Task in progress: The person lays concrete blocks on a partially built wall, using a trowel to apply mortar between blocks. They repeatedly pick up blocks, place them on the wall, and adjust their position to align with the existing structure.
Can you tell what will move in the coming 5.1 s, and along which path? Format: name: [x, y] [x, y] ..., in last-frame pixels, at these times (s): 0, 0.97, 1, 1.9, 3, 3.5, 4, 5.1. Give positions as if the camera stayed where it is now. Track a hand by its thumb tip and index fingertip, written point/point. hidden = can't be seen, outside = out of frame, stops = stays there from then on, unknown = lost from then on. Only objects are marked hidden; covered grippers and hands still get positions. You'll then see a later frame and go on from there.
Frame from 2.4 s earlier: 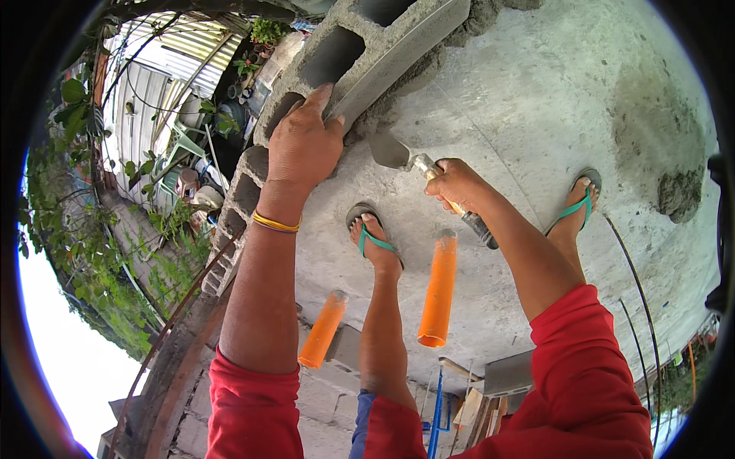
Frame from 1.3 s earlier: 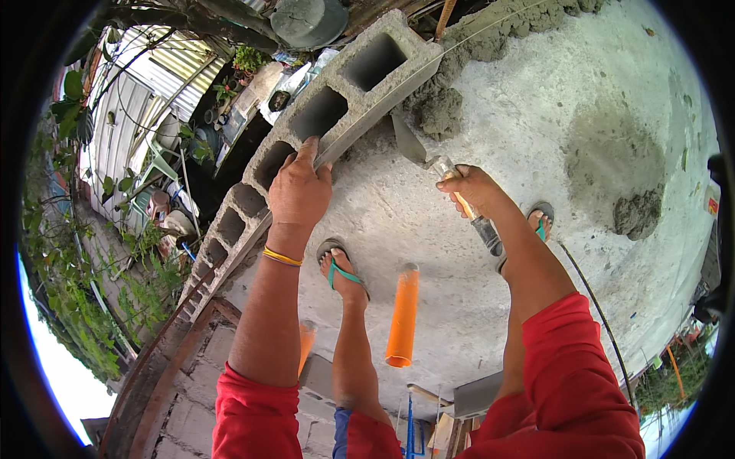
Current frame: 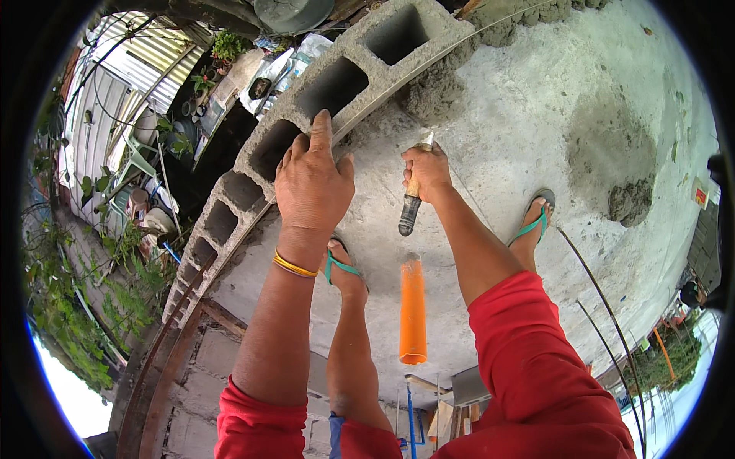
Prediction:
wooden-handled masonry trowel: [425, 147] [350, 111] [318, 120] [199, 228] [238, 300] [274, 291] [487, 279] [395, 270]
left hand: [342, 159]/[320, 112] [377, 156]/[357, 124] [382, 158]/[364, 129] [384, 144]/[342, 113] unknown
right hand: [405, 155]/[413, 151] [455, 132]/[431, 77] [419, 122]/[387, 70] [299, 226]/[276, 160] [258, 265]/[278, 283] [295, 251]/[312, 271] [497, 288]/[497, 278] [393, 314]/[411, 275]

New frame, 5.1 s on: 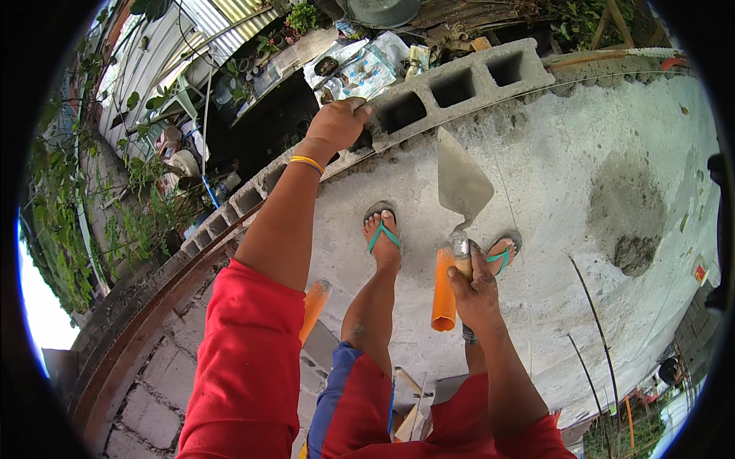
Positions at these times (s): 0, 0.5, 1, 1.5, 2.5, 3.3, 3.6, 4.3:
wooden-handled masonry trowel: [462, 233] [414, 205] [452, 227] [473, 280] [565, 255] [540, 182] [535, 163] [535, 163]
left hand: [366, 107]/[358, 105] [347, 129]/[349, 115] [337, 159]/[334, 145] [272, 225]/[277, 234] [265, 217]/[271, 220] [386, 139]/[396, 149] [400, 134]/[403, 147] [416, 139]/[416, 135]
right hand: [451, 269]/[469, 243] [413, 248]/[430, 209] [450, 271]/[463, 244] [472, 328]/[485, 304] [560, 282]/[567, 284] [539, 202]/[545, 193] [524, 72]/[510, 39] [518, 72]/[497, 64]

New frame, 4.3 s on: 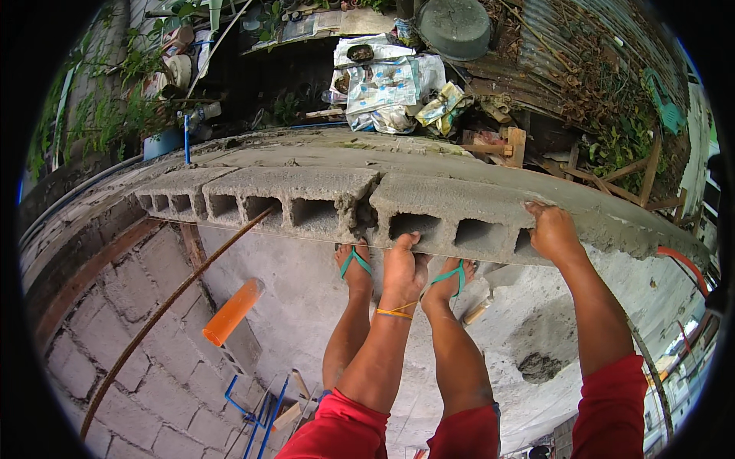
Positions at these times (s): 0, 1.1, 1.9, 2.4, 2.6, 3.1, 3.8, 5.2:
wooden-handled masonry trowel: [490, 293] [490, 293] [490, 293] [490, 293] [490, 293] [490, 293] [477, 292] [476, 273]
left hand: [414, 233]/[415, 226] [409, 263]/[392, 242] [387, 202]/[385, 178] [387, 200]/[385, 175] [388, 200]/[385, 174] [387, 196]/[386, 172] [375, 175]/[368, 148] [381, 182]/[369, 154]
right hand: [538, 225]/[527, 205] [532, 223]/[523, 204] [511, 274]/[503, 273] [515, 243]/[509, 242] [516, 242]/[510, 242] [505, 291]/[499, 284] [463, 301]/[471, 296] [464, 266]/[462, 267]

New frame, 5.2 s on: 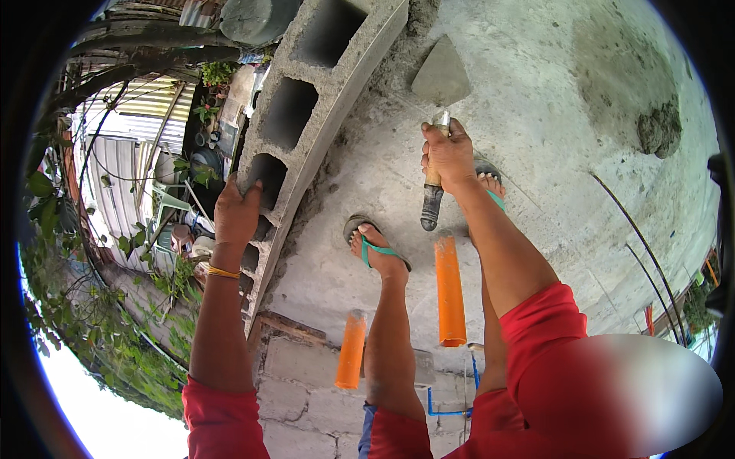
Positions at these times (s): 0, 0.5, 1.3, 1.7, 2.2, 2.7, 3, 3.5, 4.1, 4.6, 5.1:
wooden-handled masonry trowel: [442, 117] [423, 135] [408, 147] [388, 172] [373, 191] [398, 201] [416, 212] [297, 134] [475, 264] [490, 252] [489, 239]
left hand: [255, 183]/[237, 179] [258, 181]/[235, 172] [258, 181]/[234, 172] [259, 181]/[233, 170] [261, 180]/[238, 166] [264, 179]/[246, 166] [268, 179]/[249, 166] [269, 179]/[252, 166] [265, 179]/[247, 166] [264, 181]/[243, 168] [267, 167]/[246, 147]
right hand: [423, 127]/[430, 129] [432, 159]/[436, 133] [418, 167]/[420, 141] [405, 191]/[404, 167] [395, 205]/[394, 183] [431, 219]/[423, 193] [454, 235]/[447, 204] [377, 143]/[389, 100] [460, 293]/[463, 278] [490, 255]/[477, 248] [489, 238]/[478, 240]

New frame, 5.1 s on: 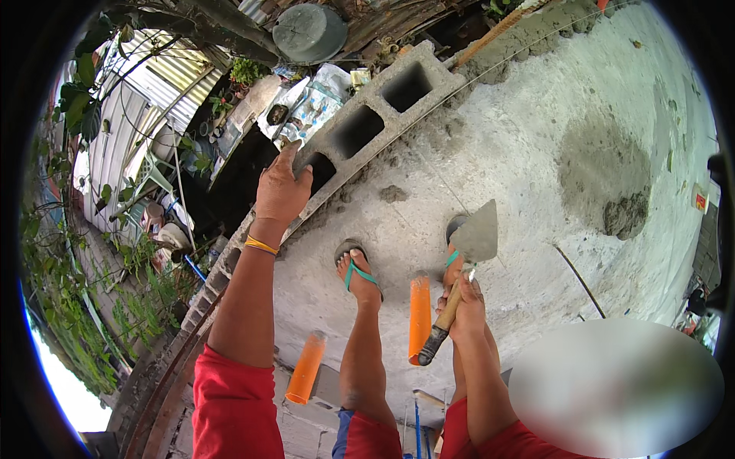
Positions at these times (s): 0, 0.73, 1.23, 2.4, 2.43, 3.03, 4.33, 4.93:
wooden-handled masonry trowel: [469, 271] [504, 215] [495, 208] stops
left hand: [311, 167]/[296, 144] [355, 170]/[318, 125] [360, 174]/[326, 128] [295, 199]/[283, 182] [296, 198]/[283, 182] [295, 185]/[284, 178] stops
right hand: [467, 273]/[456, 275] [501, 223]/[504, 223] [386, 55]/[376, 28] [413, 78]/[410, 58] [413, 79]/[411, 59] [407, 73]/[406, 56] [394, 198]/[394, 174] [405, 324]/[408, 312]

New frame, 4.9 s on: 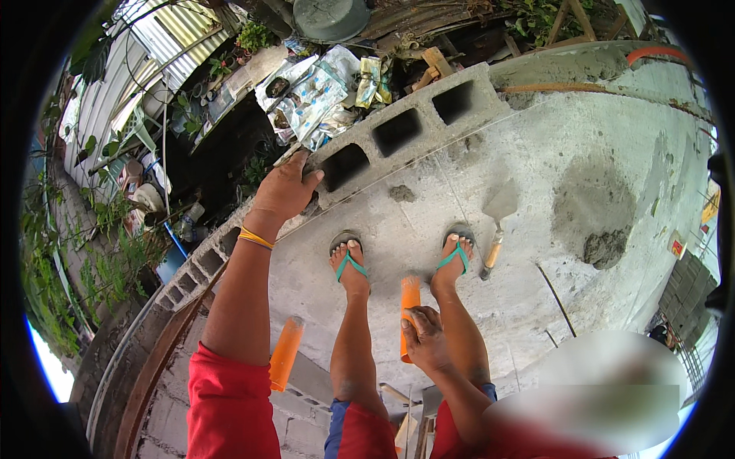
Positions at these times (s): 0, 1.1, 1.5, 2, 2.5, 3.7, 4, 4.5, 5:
left hand: [318, 173]/[304, 154] [318, 167]/[308, 140] [310, 169]/[292, 154] [319, 166]/[298, 152] [324, 159]/[297, 159] [326, 163]/[303, 159] [327, 163]/[304, 158] [330, 167]/[307, 147] [343, 159]/[326, 129]
right hand: [404, 323]/[408, 312] [403, 301]/[408, 292] [440, 272]/[441, 269] [481, 100]/[496, 91] [485, 90]/[497, 88] [483, 92]/[499, 82] [484, 95]/[499, 81] [517, 124]/[522, 115] [483, 309]/[491, 317]

